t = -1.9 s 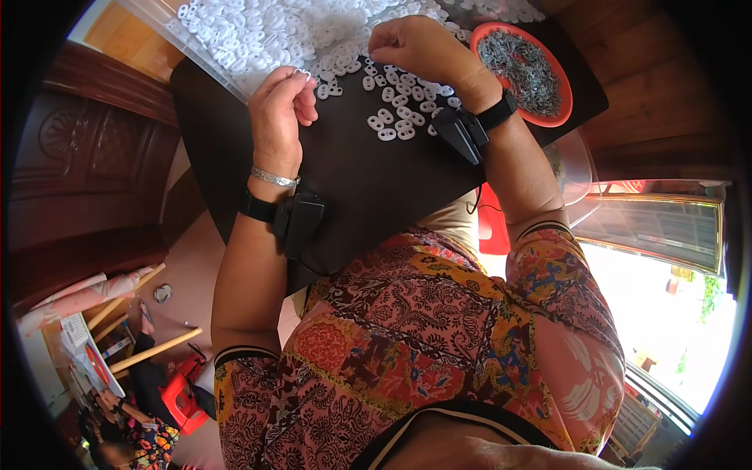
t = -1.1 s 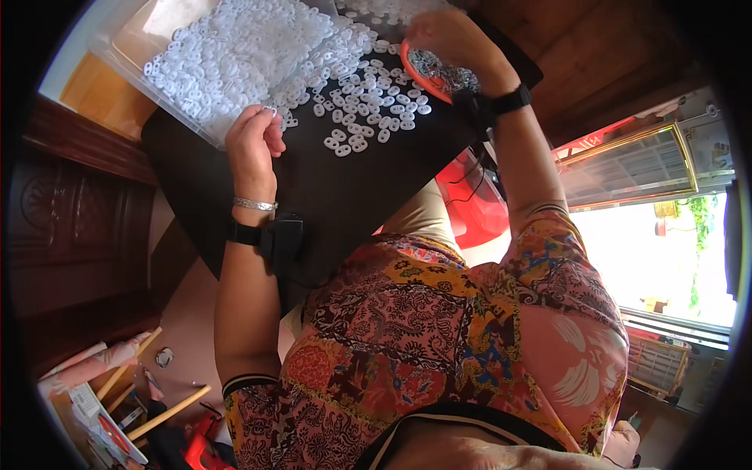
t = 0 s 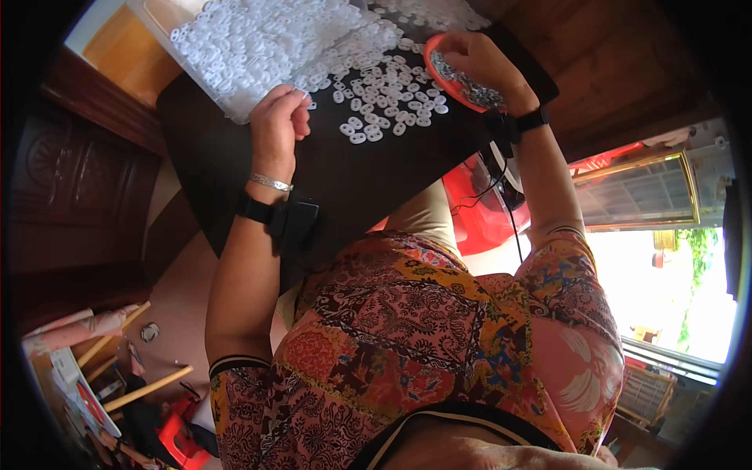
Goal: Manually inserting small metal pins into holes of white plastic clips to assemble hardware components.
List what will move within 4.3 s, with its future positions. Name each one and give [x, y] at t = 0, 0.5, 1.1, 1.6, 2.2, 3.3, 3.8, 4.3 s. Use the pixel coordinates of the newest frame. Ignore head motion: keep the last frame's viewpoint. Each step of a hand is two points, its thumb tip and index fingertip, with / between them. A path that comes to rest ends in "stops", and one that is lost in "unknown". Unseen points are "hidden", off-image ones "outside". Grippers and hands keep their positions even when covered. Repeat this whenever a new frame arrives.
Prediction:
small metal pin: hidden [302, 64] [298, 79] [297, 87] [296, 87] [304, 76] [301, 91] [299, 94]
right hand: [444, 62]/[443, 59] [304, 65]/[306, 72] [299, 74]/[306, 88] [301, 80]/[304, 91] [299, 82]/[301, 93] [311, 77]/[309, 77] [309, 88]/[315, 91] [305, 91]/[312, 93]

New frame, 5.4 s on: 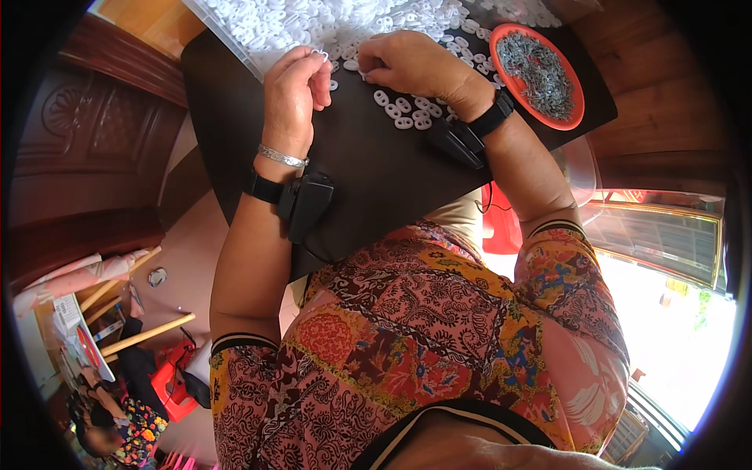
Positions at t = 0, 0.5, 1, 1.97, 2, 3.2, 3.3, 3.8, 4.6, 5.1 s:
white plastic clip base: [321, 55] [318, 54] [328, 59] [347, 71] stops
white two-hole plastic clip: [381, 98] [373, 97] [358, 57] [357, 57] [357, 58] [353, 56] [353, 55] [353, 47] [351, 55] [348, 58]
white two-hole plastic clip: [391, 110] [389, 113] [363, 144] stops
left hand: [317, 54]/[327, 72] [315, 54]/[325, 70] [323, 58]/[335, 74] [346, 69]/[347, 89] [346, 69]/[347, 90] [345, 68]/[349, 86] stops
right hand: [372, 77]/[368, 66] [380, 102]/[376, 90] [364, 53]/[355, 50] [363, 54]/[356, 49] [364, 54]/[355, 50] [359, 50]/[350, 48] [359, 52]/[350, 50] [360, 40]/[351, 39] [357, 49]/[349, 49] [353, 53]/[346, 52]

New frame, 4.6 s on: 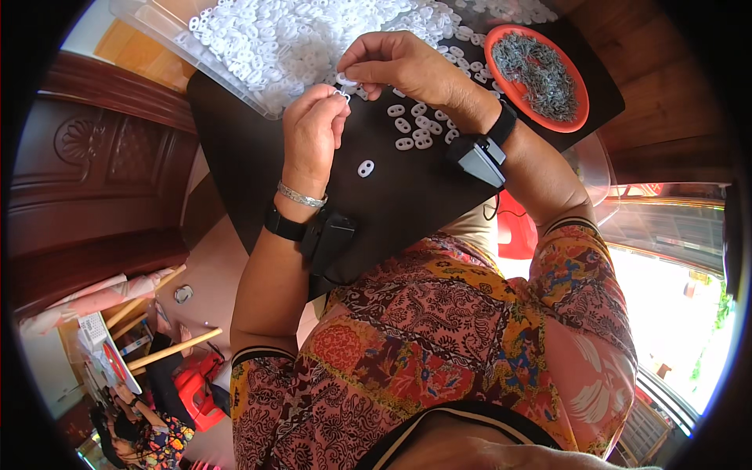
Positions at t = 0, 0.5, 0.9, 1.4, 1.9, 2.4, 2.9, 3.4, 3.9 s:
white plastic clip base: [342, 95] [340, 94] [333, 93] [337, 93] [329, 87] [331, 88] [335, 92] [339, 94] [336, 100]
white two-hole plastic clip: [347, 79] [344, 82] [341, 85] [341, 84] [330, 80] [332, 84] [336, 90] [340, 92] [337, 97]
left hand: [339, 95]/[346, 111] [338, 95]/[347, 108] [332, 93]/[342, 105] [336, 95]/[346, 107] [324, 90]/[340, 100] [323, 84]/[338, 93] [321, 86]/[337, 96] [323, 91]/[342, 102] [318, 96]/[338, 108]
right hand: [349, 74]/[342, 74] [346, 79]/[341, 77] [344, 82]/[336, 80] [342, 76]/[338, 74] [339, 101]/[331, 75] [340, 104]/[330, 77] [341, 106]/[330, 84] [340, 107]/[333, 89] [339, 110]/[338, 99]

